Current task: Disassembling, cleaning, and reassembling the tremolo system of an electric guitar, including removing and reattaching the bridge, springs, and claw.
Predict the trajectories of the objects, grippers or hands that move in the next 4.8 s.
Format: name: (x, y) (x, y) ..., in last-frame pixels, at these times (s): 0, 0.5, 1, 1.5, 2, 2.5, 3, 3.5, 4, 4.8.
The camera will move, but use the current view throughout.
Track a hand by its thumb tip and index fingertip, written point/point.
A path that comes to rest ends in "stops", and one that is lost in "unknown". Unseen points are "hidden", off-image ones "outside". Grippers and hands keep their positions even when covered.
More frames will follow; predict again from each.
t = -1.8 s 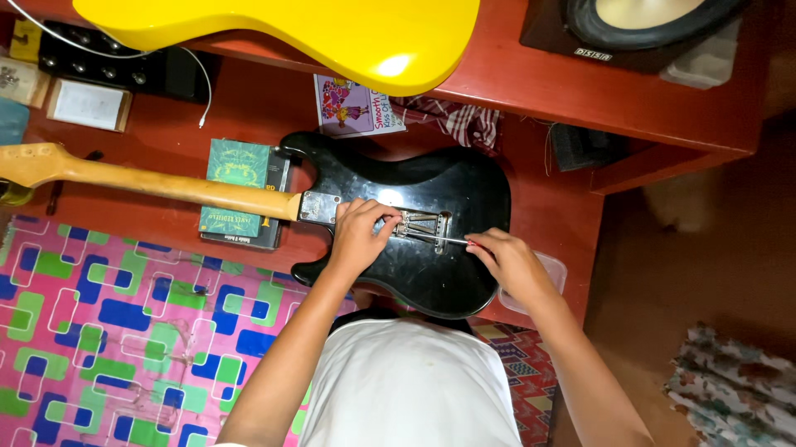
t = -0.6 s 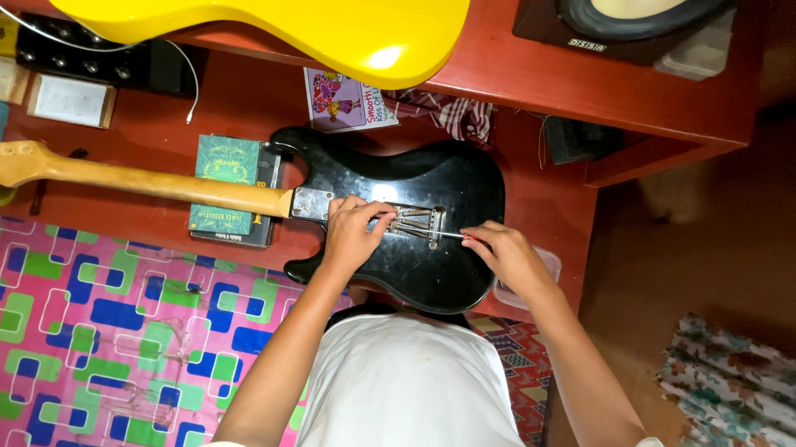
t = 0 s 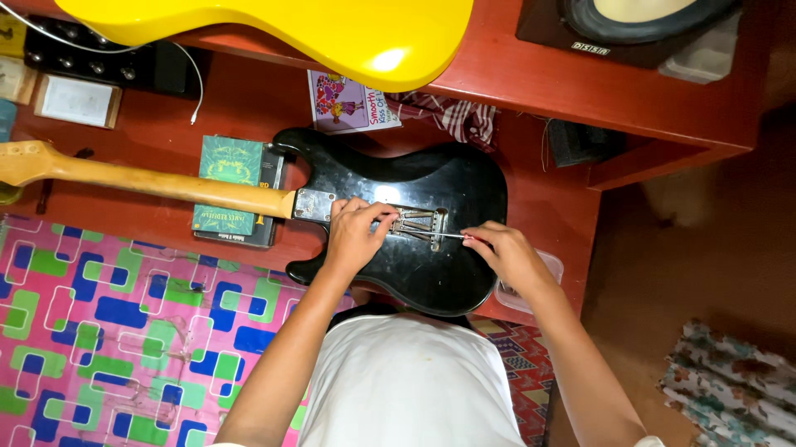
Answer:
red-handled screwdriver: (450, 236) (452, 237) (451, 236) (453, 234) (452, 235) (452, 238) (452, 238) (455, 220) stops
right hand: (468, 244)/(461, 234) (468, 242)/(461, 235) (467, 244)/(460, 236) (468, 241)/(468, 224) (472, 245)/(469, 233) (474, 252)/(475, 240) (469, 251)/(471, 231) (474, 225)/(459, 217) (471, 220)/(456, 214) (473, 220)/(464, 216)

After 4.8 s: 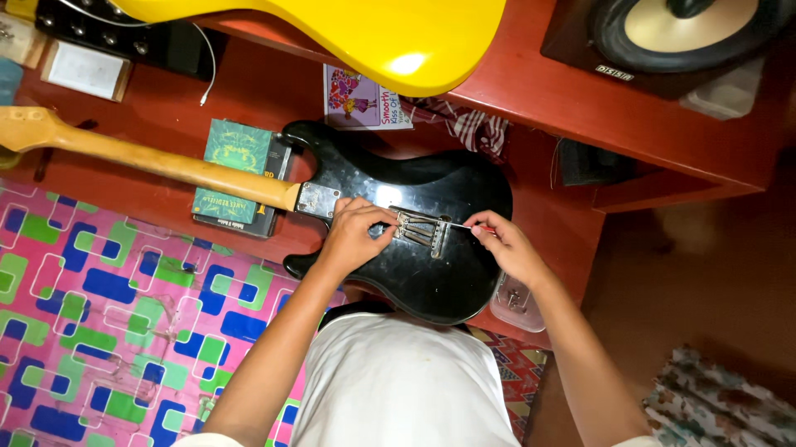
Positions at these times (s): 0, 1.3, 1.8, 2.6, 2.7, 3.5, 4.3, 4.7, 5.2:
red-handled screwdriver: (458, 225) (460, 228) (459, 226) (459, 224) (458, 222) (458, 225) (457, 248) stops
right hand: (476, 231)/(468, 225) (472, 237)/(476, 227) (476, 234)/(475, 224) (472, 230)/(473, 222) (473, 215)/(475, 229) (470, 224)/(473, 219) (479, 248)/(467, 248) (467, 249)/(453, 247) (463, 255)/(459, 242)

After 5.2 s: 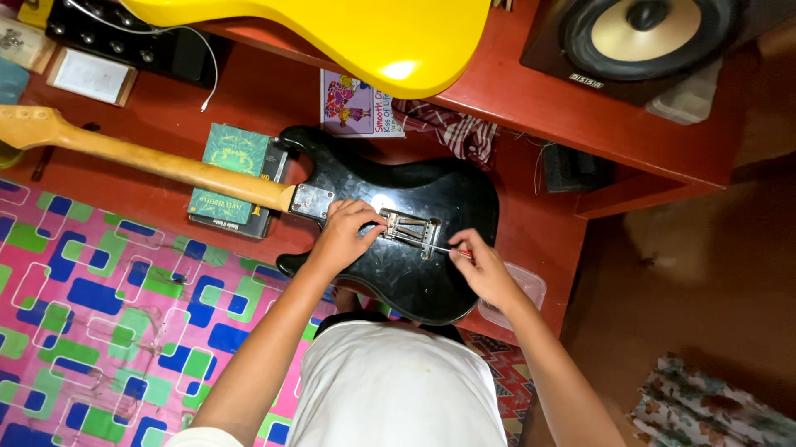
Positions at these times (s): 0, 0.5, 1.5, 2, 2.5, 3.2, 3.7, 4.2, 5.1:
red-handled screwdriver: (443, 250) (443, 247) (448, 231) (445, 227) (447, 229) (447, 227) (445, 236) (443, 223) (446, 231)
left hand: (381, 229)/(382, 226) (382, 230)/(383, 226) (383, 231)/(383, 227) (384, 230)/(385, 226) (384, 230)/(384, 227) (383, 228)/(384, 226) (385, 229)/(384, 226) (384, 230)/(384, 228) (418, 241)/(410, 212)
right hand: (453, 255)/(449, 243) (459, 242)/(454, 238) (463, 232)/(452, 226) (457, 225)/(446, 223) (465, 242)/(462, 224) (459, 235)/(456, 226) (452, 246)/(449, 238) (450, 226)/(457, 219) (454, 223)/(457, 218)

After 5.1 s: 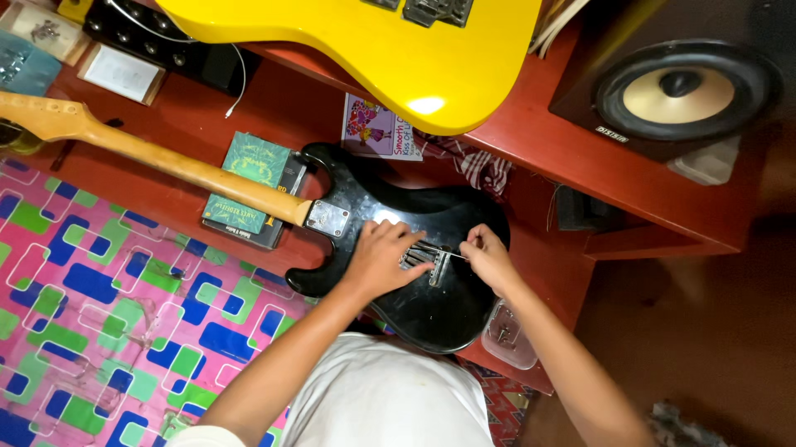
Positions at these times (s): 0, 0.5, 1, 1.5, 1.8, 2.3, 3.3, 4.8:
red-handled screwdriver: (455, 256) (460, 259) (457, 253) (455, 262) (455, 254) (455, 251) (452, 257) (442, 273)
left hand: (430, 266)/(424, 236) (424, 250)/(429, 247) (369, 264)/(364, 221) (359, 255)/(363, 224) (358, 258)/(362, 227) (356, 259)/(361, 228) (359, 256)/(363, 237) (364, 254)/(364, 237)
right hand: (465, 249)/(468, 244) (474, 271)/(468, 261) (477, 248)/(467, 258) (466, 276)/(473, 270) (470, 266)/(475, 268) (465, 260)/(467, 250) (468, 262)/(451, 254) (456, 285)/(441, 274)

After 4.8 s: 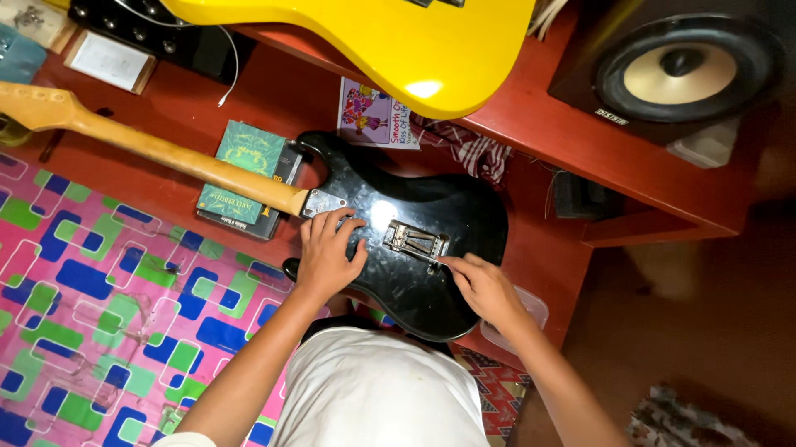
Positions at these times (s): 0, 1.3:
left hand: (362, 243)/(362, 226) (407, 249)/(405, 250)
right hand: (455, 273)/(439, 262) (458, 263)/(458, 252)

